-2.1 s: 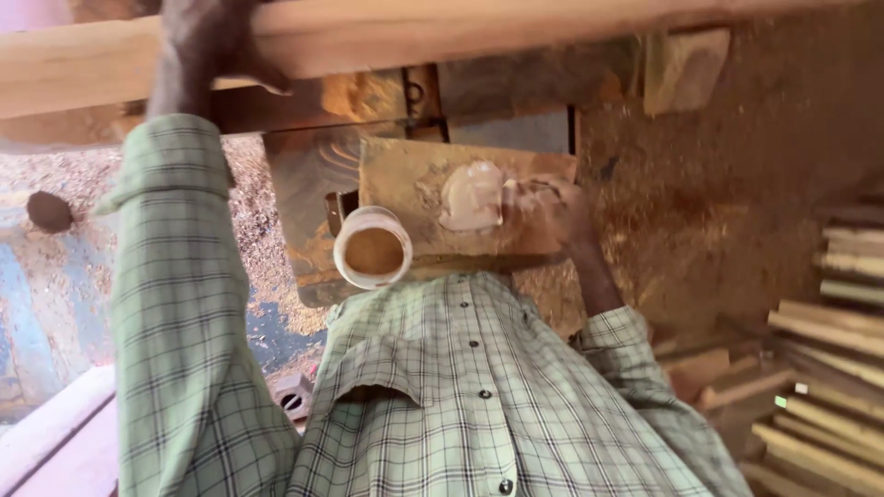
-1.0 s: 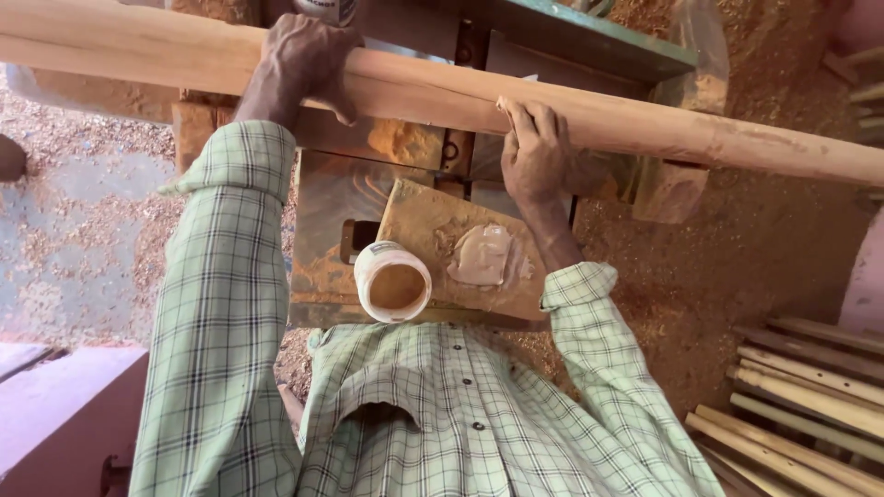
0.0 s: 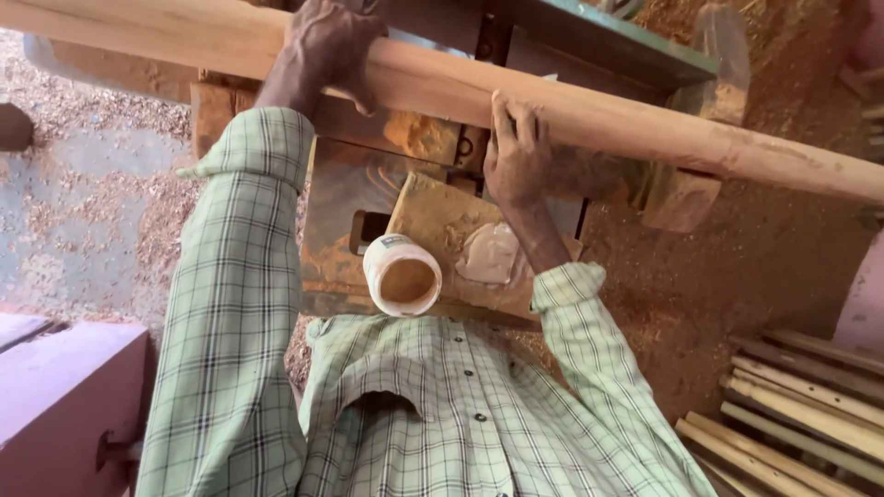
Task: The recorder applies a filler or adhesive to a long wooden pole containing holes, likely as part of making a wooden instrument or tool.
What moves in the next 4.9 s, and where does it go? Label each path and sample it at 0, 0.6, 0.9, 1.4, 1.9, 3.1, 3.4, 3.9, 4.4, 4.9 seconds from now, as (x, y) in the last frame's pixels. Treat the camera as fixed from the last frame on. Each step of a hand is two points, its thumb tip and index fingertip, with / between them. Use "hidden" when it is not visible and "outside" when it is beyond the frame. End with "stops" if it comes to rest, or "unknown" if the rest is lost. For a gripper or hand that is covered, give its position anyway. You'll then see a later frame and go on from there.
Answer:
long wooden pole: (497, 97) (493, 98) (488, 98) (483, 101) (479, 99) (471, 103) (468, 98) stops
small flat putty scraper: (497, 98) (489, 94) (479, 97) (468, 104) (462, 96) (428, 93) (449, 77) (454, 103) (524, 100) (510, 116)
left hand: (365, 114)/(372, 46) (364, 115)/(371, 49) (359, 114)/(371, 45) (357, 116)/(369, 47) (355, 118)/(362, 54) (354, 122)/(357, 54) (351, 122)/(356, 56) (348, 122)/(352, 51) (343, 125)/(348, 60) (342, 126)/(345, 58)
right hand: (498, 137)/(499, 95) (489, 120)/(494, 98) (481, 124)/(488, 112) (470, 130)/(474, 112) (483, 89)/(479, 88) (435, 120)/(430, 88) (460, 81)/(442, 66) (472, 123)/(451, 107) (535, 97)/(530, 90) (534, 107)/(523, 114)

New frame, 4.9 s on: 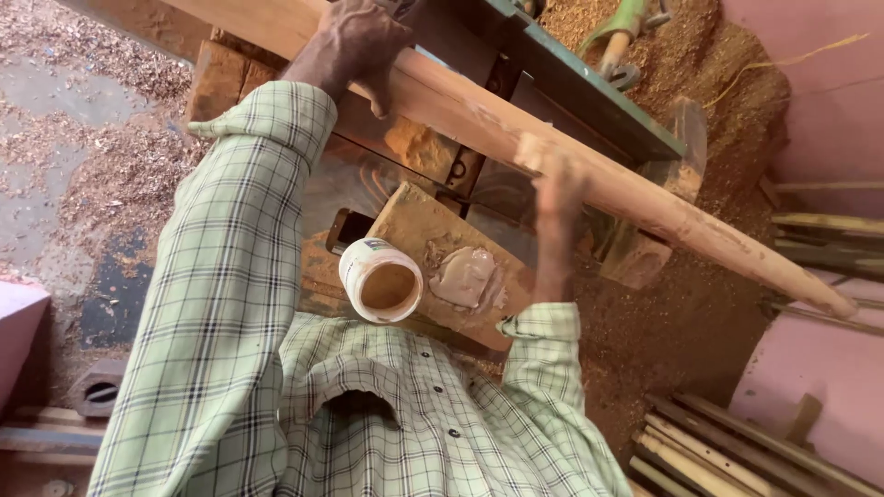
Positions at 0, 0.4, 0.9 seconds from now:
small flat putty scraper: (532, 152) (540, 155) (552, 136)
right hand: (557, 150)/(543, 153) (563, 159)/(555, 158) (564, 154)/(568, 130)

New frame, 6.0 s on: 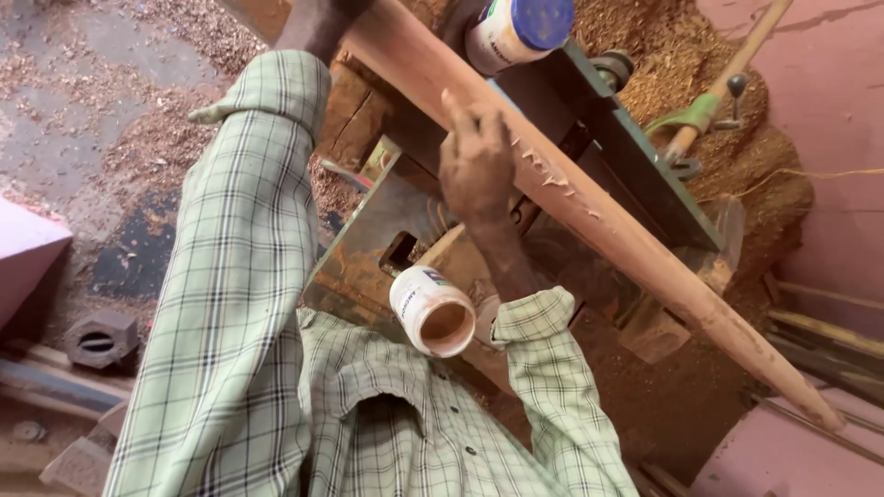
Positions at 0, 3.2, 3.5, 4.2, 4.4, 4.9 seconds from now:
long wooden pole: hidden hidden (522, 155) (494, 168) (422, 163) (501, 161)
small flat putty scraper: (452, 105) (509, 116) (525, 150) (558, 202) (474, 176) (490, 143)
right hand: (459, 128)/(462, 86) (508, 120)/(494, 109) (535, 166)/(526, 152) (572, 210)/(566, 195) (491, 179)/(482, 170) (493, 150)/(490, 143)

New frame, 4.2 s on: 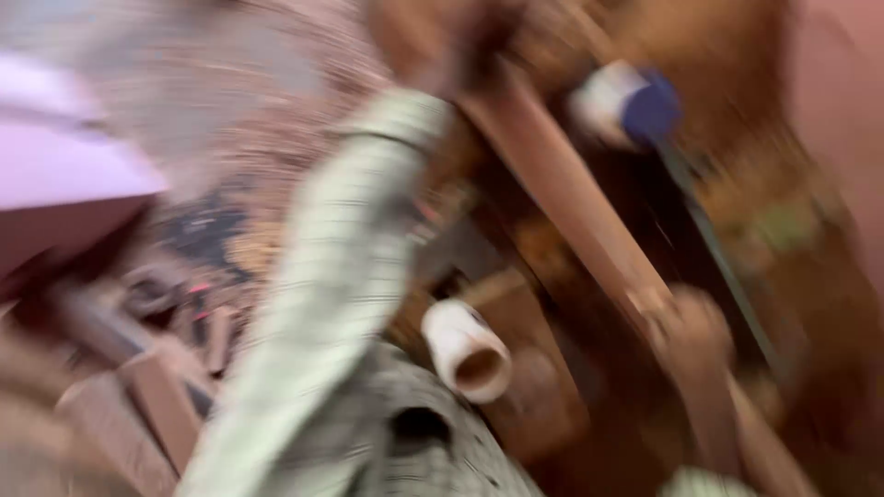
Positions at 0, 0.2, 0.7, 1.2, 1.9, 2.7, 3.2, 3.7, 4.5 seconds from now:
long wooden pole: (608, 248) (543, 220) (613, 246) (679, 264) (690, 260) (709, 284) (690, 291) (676, 296) (689, 287)
small flat putty scraper: (645, 304) (583, 249) (609, 228) (699, 333) (710, 359) (698, 316) (715, 350) (689, 280) (764, 356)
left hand: (727, 158)/(701, 146) (712, 211)/(689, 201) (658, 232)/(640, 222) (612, 228)/(596, 218) (558, 178)/(542, 171) (677, 58)/(652, 55) unknown
right hand: (655, 316)/(655, 301) (597, 258)/(593, 247) (609, 235)/(609, 228) (694, 344)/(697, 337) (715, 365)/(714, 354) (685, 334)/(708, 314) (708, 348)/(722, 333) (685, 299)/(700, 285) (755, 350)/(761, 349)

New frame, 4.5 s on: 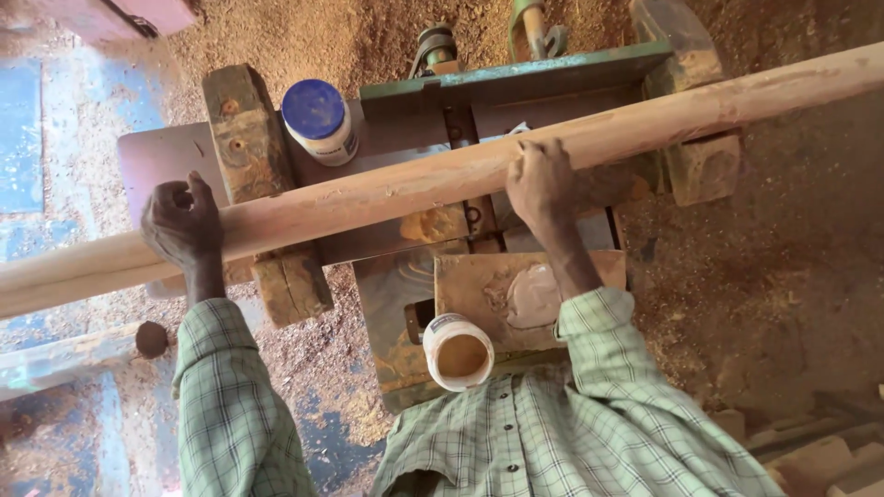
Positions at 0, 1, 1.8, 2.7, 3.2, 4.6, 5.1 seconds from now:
long wooden pole: (470, 171) (468, 168) (470, 168) (472, 165) (482, 145) (482, 153) (430, 195)
small flat putty scraper: (521, 149) (487, 169) (476, 175) (539, 137) (517, 192) (549, 390) (399, 203)
left hand: (194, 183)/(191, 194) (197, 175)/(195, 188) (196, 171)/(195, 185) (199, 163)/(194, 175) (201, 146)/(198, 161) (278, 136)/(274, 148) (118, 310)/(96, 309)
right hand: (510, 160)/(516, 147) (485, 194)/(476, 171) (475, 190)/(478, 180) (523, 146)/(526, 145) (518, 205)/(513, 186) (549, 406)/(548, 393) (393, 202)/(406, 204)

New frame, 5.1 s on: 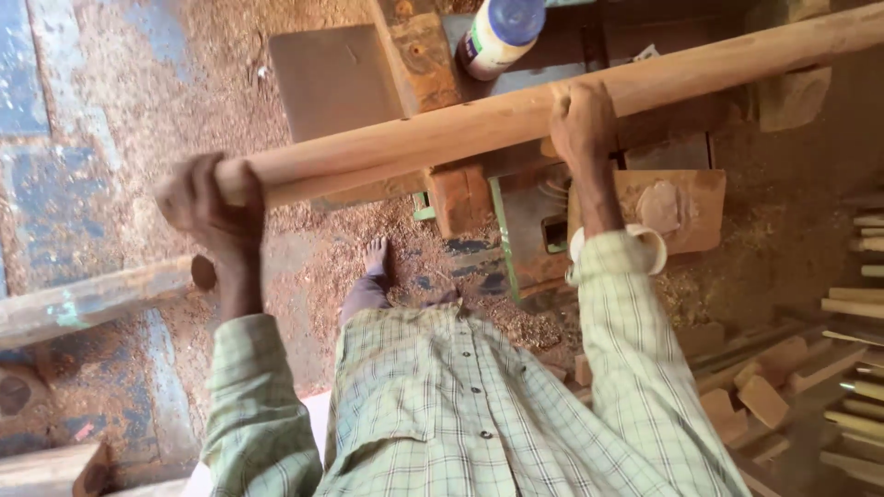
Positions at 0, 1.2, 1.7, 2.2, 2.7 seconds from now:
long wooden pole: (615, 91) (636, 107) (630, 114) (671, 105) (691, 139)
small flat putty scraper: (561, 94) (518, 109) (535, 162) (602, 203) (657, 215)
left hand: (248, 156)/(227, 151) (204, 113)/(199, 102) (201, 114)/(215, 114) (198, 106)/(214, 106) (245, 80)/(249, 93)
right hand: (557, 91)/(565, 96) (512, 132)/(510, 109) (543, 174)/(539, 153) (606, 216)/(604, 203) (654, 234)/(653, 219)

